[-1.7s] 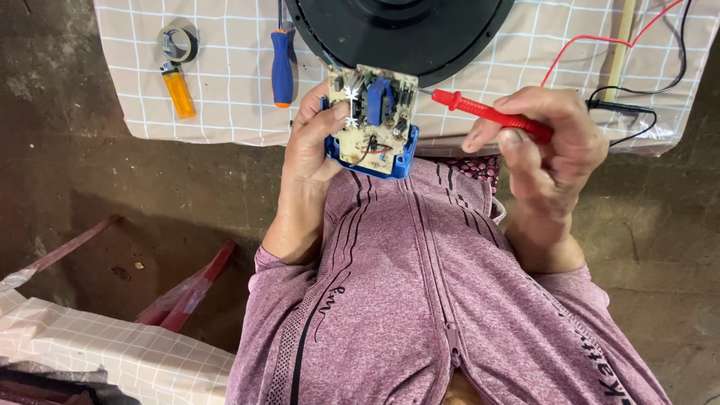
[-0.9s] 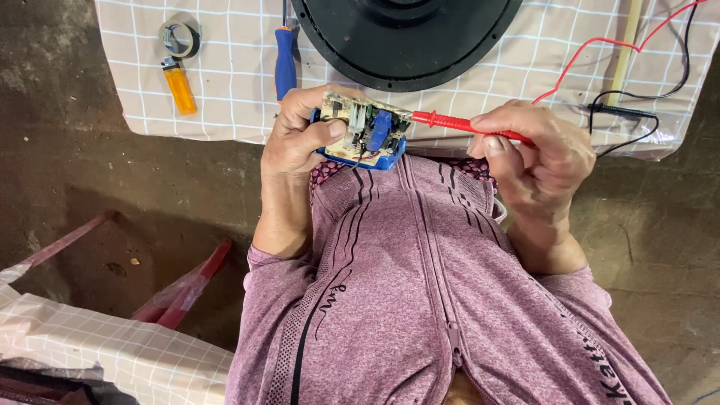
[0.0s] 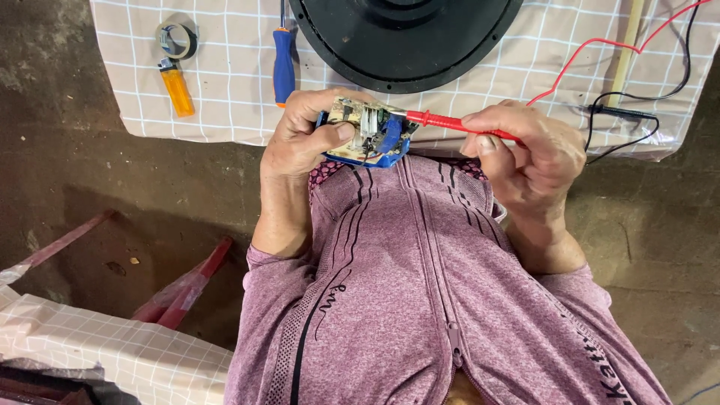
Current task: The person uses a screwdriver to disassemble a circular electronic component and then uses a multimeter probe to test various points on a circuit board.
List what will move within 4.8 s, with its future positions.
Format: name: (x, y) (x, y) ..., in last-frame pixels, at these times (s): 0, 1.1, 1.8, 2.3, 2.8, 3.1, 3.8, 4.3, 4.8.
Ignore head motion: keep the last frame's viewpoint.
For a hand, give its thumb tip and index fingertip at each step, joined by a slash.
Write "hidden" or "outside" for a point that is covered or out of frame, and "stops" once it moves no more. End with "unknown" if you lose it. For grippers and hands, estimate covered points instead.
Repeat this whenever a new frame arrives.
beige circuit board in blue casing: (367, 133) (377, 133) (375, 128) (373, 116) (377, 112) (389, 112) (414, 130) (415, 131) (418, 135)
red multimeter probe: (459, 124) (459, 123) (482, 116) (499, 109) (506, 104) (528, 100) (535, 114) (534, 113) (526, 114)
left hand: (353, 128)/(370, 101) (368, 132)/(385, 102) (363, 121)/(380, 106) (356, 104)/(362, 87) (361, 97)/(361, 71) (371, 101)/(377, 74) (401, 125)/(416, 97) (402, 125)/(417, 98) (407, 126)/(424, 102)
right hand: (484, 126)/(470, 122) (480, 132)/(469, 119) (497, 139)/(480, 118) (509, 124)/(483, 105) (510, 114)/(499, 102) (547, 112)/(530, 93) (557, 118)/(543, 104) (556, 114)/(542, 101) (547, 114)/(533, 103)

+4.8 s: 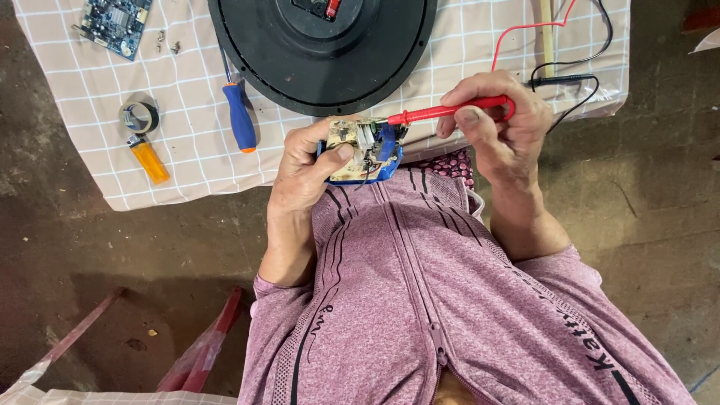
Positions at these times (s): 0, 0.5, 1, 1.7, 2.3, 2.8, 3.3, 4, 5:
beige circuit board in blue casing: (364, 151) (365, 150) (360, 142) (359, 129) (360, 128) (366, 128) (364, 131) (359, 125) (356, 117)
left hand: (352, 145)/(362, 121) (354, 146)/(364, 119) (346, 136)/(354, 118) (333, 123)/(321, 103) (329, 121)/(323, 104) (335, 123)/(327, 104) (336, 123)/(327, 104) (330, 123)/(325, 98) (329, 112)/(315, 94)
right hand: (461, 106)/(450, 99) (460, 108)/(451, 99) (466, 104)/(455, 96) (477, 105)/(467, 96) (464, 122)/(460, 110) (460, 125)/(453, 114) (459, 132)/(450, 121) (458, 118)/(448, 112) (454, 104)/(445, 100)

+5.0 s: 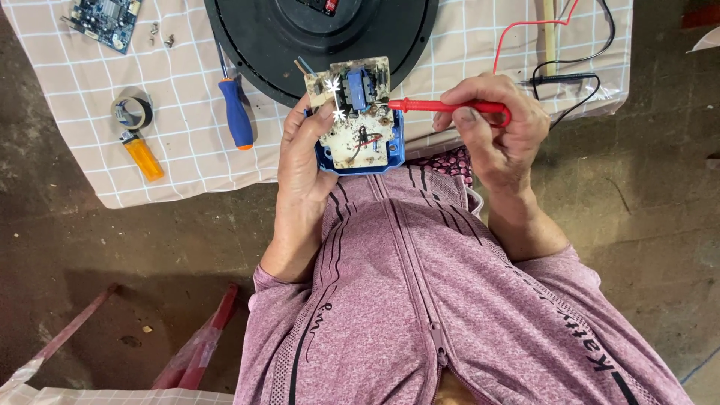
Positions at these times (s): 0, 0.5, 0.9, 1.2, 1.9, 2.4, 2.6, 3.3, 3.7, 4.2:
beige circuit board in blue casing: (357, 116) (359, 119) (361, 120) (363, 120) (364, 117) (365, 117) (368, 119) (370, 122) stops
red multimeter probe: (444, 106) (446, 108) (445, 106) (447, 104) (444, 95) (438, 94) (444, 89) (451, 82) (454, 82) (448, 84)
left hand: (330, 110)/(315, 92) (333, 115)/(317, 96) (333, 116)/(320, 96) (335, 116)/(321, 97) (332, 113)/(322, 94) (337, 112)/(326, 90) (339, 115)/(331, 91) (344, 117)/(333, 91) (344, 117)/(339, 88) (346, 119)/(335, 93)
right hand: (459, 105)/(450, 100) (463, 106)/(453, 101) (461, 105)/(450, 97) (462, 102)/(451, 93) (456, 93)/(447, 85) (452, 99)/(436, 87) (465, 86)/(446, 80) (466, 72)/(453, 68) (465, 69)/(453, 69) (456, 74)/(443, 73)

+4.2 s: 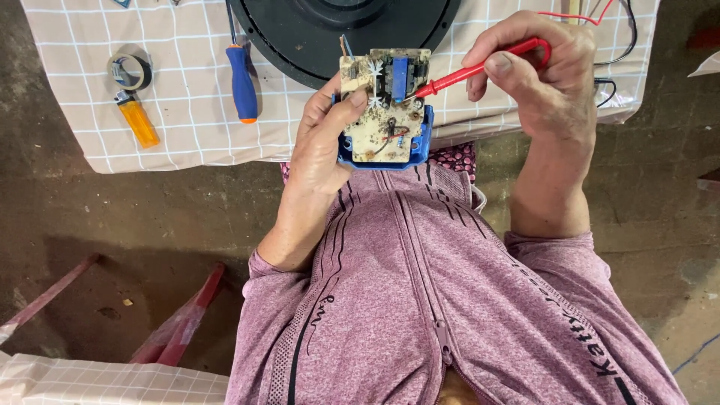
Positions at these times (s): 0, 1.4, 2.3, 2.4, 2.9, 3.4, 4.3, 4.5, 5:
beige circuit board in blue casing: (385, 108) (374, 87) (430, 104) (438, 107) (468, 129) (434, 113) (397, 92) (396, 89) (391, 93)
red multimeter probe: (475, 70) (464, 125) (520, 129) (525, 129) (587, 136) (545, 120) (472, 105) (477, 101) (467, 120)
left hand: (360, 100)/(350, 71) (343, 99)/(317, 68) (404, 101)/(398, 55) (413, 105)/(407, 58) (451, 127)/(462, 88) (416, 105)/(422, 65) (368, 91)/(349, 61) (368, 91)/(347, 60) (361, 99)/(342, 65)
right hand: (486, 59)/(469, 58) (483, 139)/(468, 122) (541, 123)/(520, 118) (544, 123)/(525, 116) (619, 139)/(596, 136) (571, 116)/(548, 105) (492, 108)/(476, 103) (500, 104)/(483, 96) (485, 132)/(473, 123)

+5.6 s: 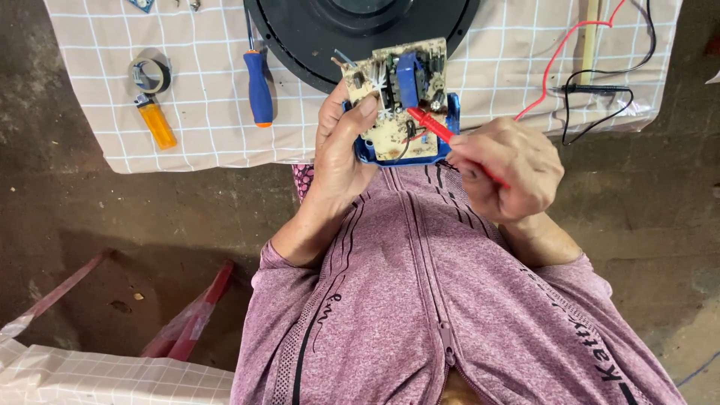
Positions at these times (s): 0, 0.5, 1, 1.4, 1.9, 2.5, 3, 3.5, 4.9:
beige circuit board in blue casing: (402, 104) (398, 109) (397, 115) (397, 111) (393, 99) (385, 93) (385, 92) (388, 101) (382, 168)
red multimeter probe: (448, 137) (450, 152) (448, 155) (451, 151) (471, 139) (418, 134) (415, 133) (443, 136) (445, 104)
left hand: (372, 107)/(361, 72) (367, 112)/(356, 77) (366, 115)/(360, 79) (364, 115)/(361, 76) (371, 104)/(360, 66) (373, 110)/(367, 71) (373, 109)/(369, 72) (375, 113)/(373, 74) (374, 165)/(390, 151)
right hand: (467, 160)/(458, 142) (472, 168)/(462, 157) (460, 181)/(457, 162) (465, 172)/(459, 153) (497, 156)/(484, 140) (439, 169)/(428, 146) (433, 162)/(423, 140) (460, 152)/(456, 142) (457, 94)/(446, 90)

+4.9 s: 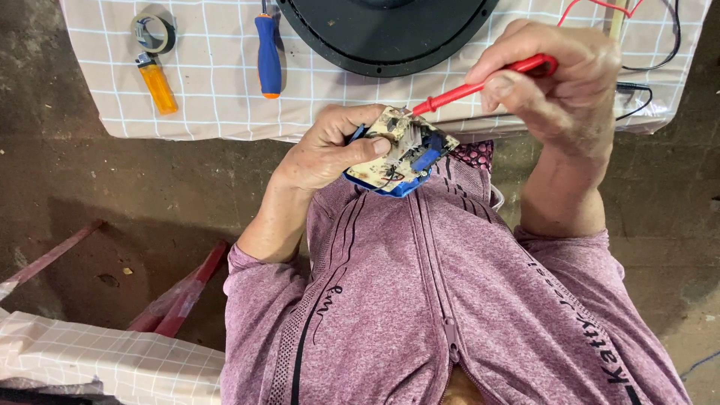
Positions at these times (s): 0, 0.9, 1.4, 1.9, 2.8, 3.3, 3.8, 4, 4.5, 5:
red multimeter probe: (472, 88) (470, 81) (461, 80) (463, 88) (486, 81) (487, 82) (488, 85) (480, 90) (484, 86) (495, 80)
left hand: (390, 148)/(406, 135) (388, 138)/(404, 129) (389, 132)/(403, 127) (391, 131)/(400, 131) (386, 135)/(400, 131) (386, 141)/(407, 125) (386, 140)/(406, 124) (388, 142)/(405, 134) (385, 141)/(404, 129) (382, 137)/(400, 126)
right hand: (487, 77)/(474, 73) (482, 67)/(469, 68) (476, 69)/(461, 68) (478, 77)/(461, 81) (511, 76)/(485, 67) (507, 70)/(484, 66) (508, 73)/(486, 67) (495, 81)/(477, 77) (502, 75)/(482, 69) (515, 68)/(494, 62)

